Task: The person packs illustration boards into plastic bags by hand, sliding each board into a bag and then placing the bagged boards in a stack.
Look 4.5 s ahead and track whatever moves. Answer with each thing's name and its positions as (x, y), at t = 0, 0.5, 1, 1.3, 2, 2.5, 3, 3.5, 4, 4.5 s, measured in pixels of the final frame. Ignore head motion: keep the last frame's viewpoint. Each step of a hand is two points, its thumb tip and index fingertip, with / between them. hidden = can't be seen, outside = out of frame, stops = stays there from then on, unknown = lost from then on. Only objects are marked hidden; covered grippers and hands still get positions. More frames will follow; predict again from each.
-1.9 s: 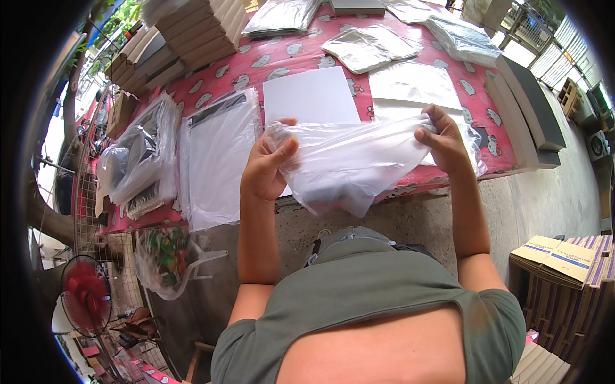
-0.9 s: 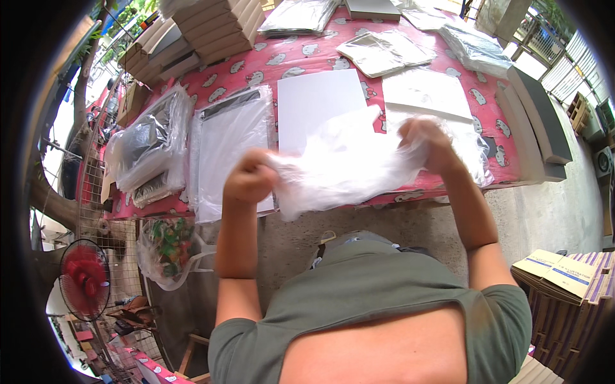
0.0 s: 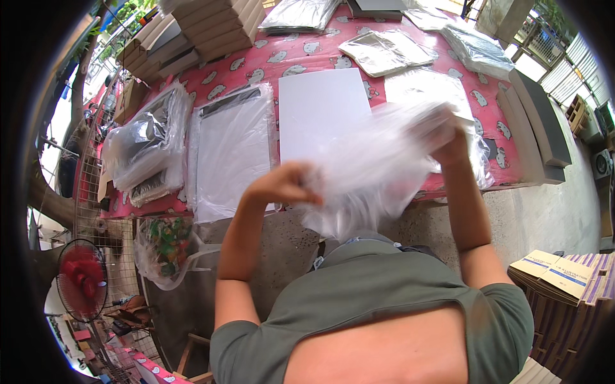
clear plastic bag: (373, 168) (377, 165) (343, 190) (345, 195) (310, 59) (328, 124) (341, 158) (225, 157) (230, 146) (233, 141)
black and white illustration board: (324, 120) (324, 120) (336, 124) (337, 133) (316, 83) (331, 140) (342, 162) (222, 157) (227, 145) (231, 140)
clear plastic bag: hidden hidden hidden hidden hidden hidden (431, 128) (431, 128) (431, 128) (383, 202)
left hand: (308, 196)/(317, 185) (316, 198)/(319, 191) (290, 183)/(294, 188) (293, 196)/(290, 198) (238, 106)/(244, 106) (278, 145)/(266, 133) (281, 224)/(274, 206) (184, 214)/(179, 205) (240, 193)/(232, 188) (377, 186)/(383, 167)
right hand: (425, 117)/(416, 126) (431, 131)/(419, 134) (389, 175)/(391, 165) (397, 178)/(396, 174) (395, 71)/(390, 80) (376, 131)/(384, 121) (406, 210)/(400, 187) (261, 207)/(260, 174) (316, 192)/(314, 169) (378, 180)/(377, 172)

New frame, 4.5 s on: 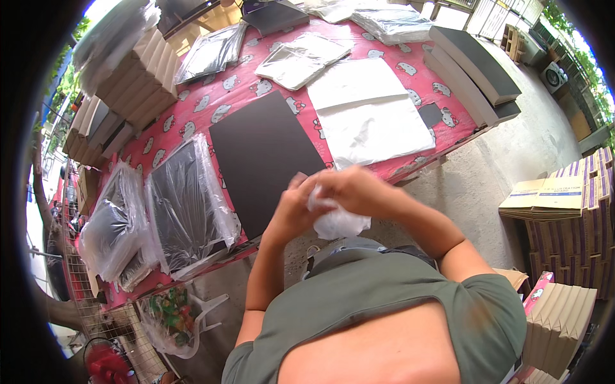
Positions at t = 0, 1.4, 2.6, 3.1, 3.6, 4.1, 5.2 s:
clear plastic bag: (336, 215) (344, 175) (322, 208) (296, 199) (299, 211) (247, 181) (267, 162)
black and white illustration board: (263, 156) (263, 156) (263, 156) (263, 156) (267, 158) (259, 167) (281, 181)
left hand: (326, 201)/(325, 181) (261, 146)/(269, 136) (246, 218)/(257, 204) (232, 234)/(241, 229) (257, 223)/(258, 232) (163, 231)/(151, 215) (248, 211)/(231, 201)
right hand: (322, 197)/(320, 189) (380, 156)/(378, 153) (395, 176)/(378, 184) (353, 156)/(348, 159) (334, 180)/(334, 169) (375, 67)/(335, 77) (330, 148)/(319, 152)

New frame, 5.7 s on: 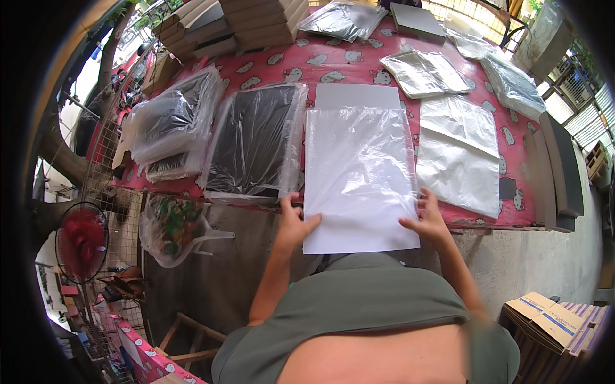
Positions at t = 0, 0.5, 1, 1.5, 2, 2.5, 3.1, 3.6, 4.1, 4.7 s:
clear plastic bag: (360, 165) (346, 184) (254, 134) (253, 141) (263, 138) stops
black and white illustration board: (360, 180) (345, 184) (251, 135) (251, 142) (261, 137) stops
clear plastic bag: hidden hidden (457, 153) (457, 153) (457, 153) (461, 166) (479, 235) (485, 263) (451, 237) (525, 254)
left hand: (317, 214)/(300, 195) (287, 235)/(282, 217) (197, 174)/(191, 168) (200, 177)/(196, 173) (243, 176)/(235, 168) (362, 156)/(352, 125) (481, 177)/(487, 172) (461, 241)/(453, 235) (406, 91)/(418, 104) (478, 202)/(488, 194)
right hand: (409, 212)/(418, 193) (407, 254)/(402, 237) (297, 185)/(297, 178) (283, 193)/(286, 188) (335, 177)/(332, 170) (462, 165)/(461, 163) (505, 265)/(505, 264) (540, 284)/(533, 276) (449, 277)/(455, 271) (572, 231)/(570, 226)

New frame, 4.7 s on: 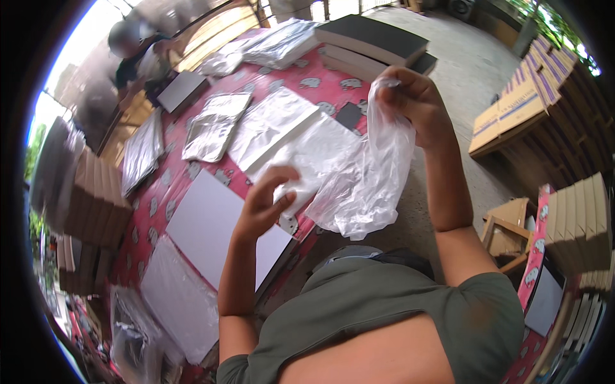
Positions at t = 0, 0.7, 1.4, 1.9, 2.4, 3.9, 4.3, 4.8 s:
clear plastic bag: (370, 178) (301, 196) (252, 295) (230, 307) (268, 278) (285, 252) (300, 284) (143, 226)
black and white illustration board: (219, 228) (219, 228) (219, 228) (219, 228) (224, 241) (238, 238) (249, 252) (168, 224)
left hand: (296, 196)/(298, 177) (241, 266)/(253, 263) (187, 341)/(192, 306) (178, 345)/(185, 326) (237, 313)/(241, 309) (266, 291)/(266, 292) (279, 319)/(278, 317) (130, 293)/(132, 286)
right hand: (384, 93)/(378, 94) (335, 102)/(324, 123) (320, 251)/(307, 251) (291, 253)/(285, 251) (294, 232)/(294, 227) (298, 198)/(291, 193) (322, 232)/(313, 223) (179, 147)/(182, 158)

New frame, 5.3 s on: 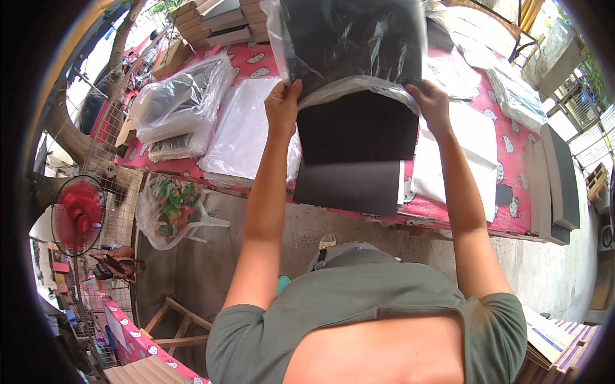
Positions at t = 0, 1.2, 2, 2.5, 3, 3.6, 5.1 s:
clear plastic bag: (351, 48) (263, 123) stops
black and white illustration board: (356, 82) (263, 123) stops
clear plastic bag: hidden (451, 158) (459, 158) (415, 181) (408, 174) (338, 154) (309, 204)
left hand: (299, 84)/(298, 82) (198, 145)/(195, 140) (281, 146)/(273, 134) (399, 190)/(408, 156) (367, 141)/(367, 156) (269, 143)/(283, 143) (287, 201)/(294, 199)
right hand: (409, 89)/(410, 84) (305, 175)/(304, 164) (441, 189)/(445, 189) (401, 175)/(394, 176) (436, 151)/(429, 149) (465, 185)/(473, 168) (426, 150)/(393, 145)

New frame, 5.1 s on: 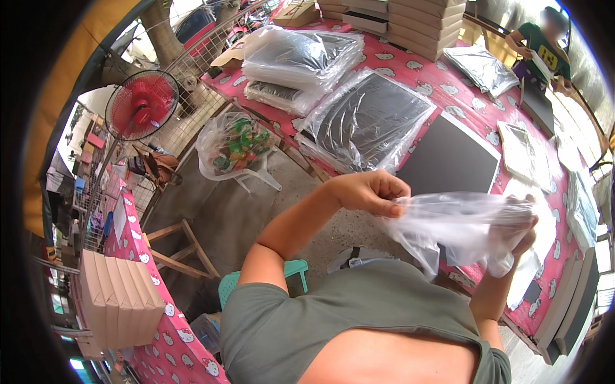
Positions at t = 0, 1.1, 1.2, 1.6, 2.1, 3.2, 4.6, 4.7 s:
clear plastic bag: (456, 226) (443, 233) (441, 238) (426, 237) (473, 203) (491, 118) (383, 120) (377, 119)
black and white illustration board: (450, 165) (450, 165) (450, 165) (447, 183) (460, 194) (479, 123) (368, 120) (363, 118)
left hand: (394, 205)/(399, 207) (400, 190)/(406, 194) (398, 193)/(400, 199) (384, 198)/(379, 199) (383, 134)/(392, 122) (434, 107)/(433, 106) (341, 141)/(331, 121) (350, 151)/(343, 132)
right hand: (518, 224)/(496, 206) (477, 262)/(476, 258) (466, 265)/(467, 263) (455, 261)/(462, 257) (532, 238)/(534, 227) (512, 156)/(514, 149) (356, 182)/(369, 165) (371, 192)/(383, 174)

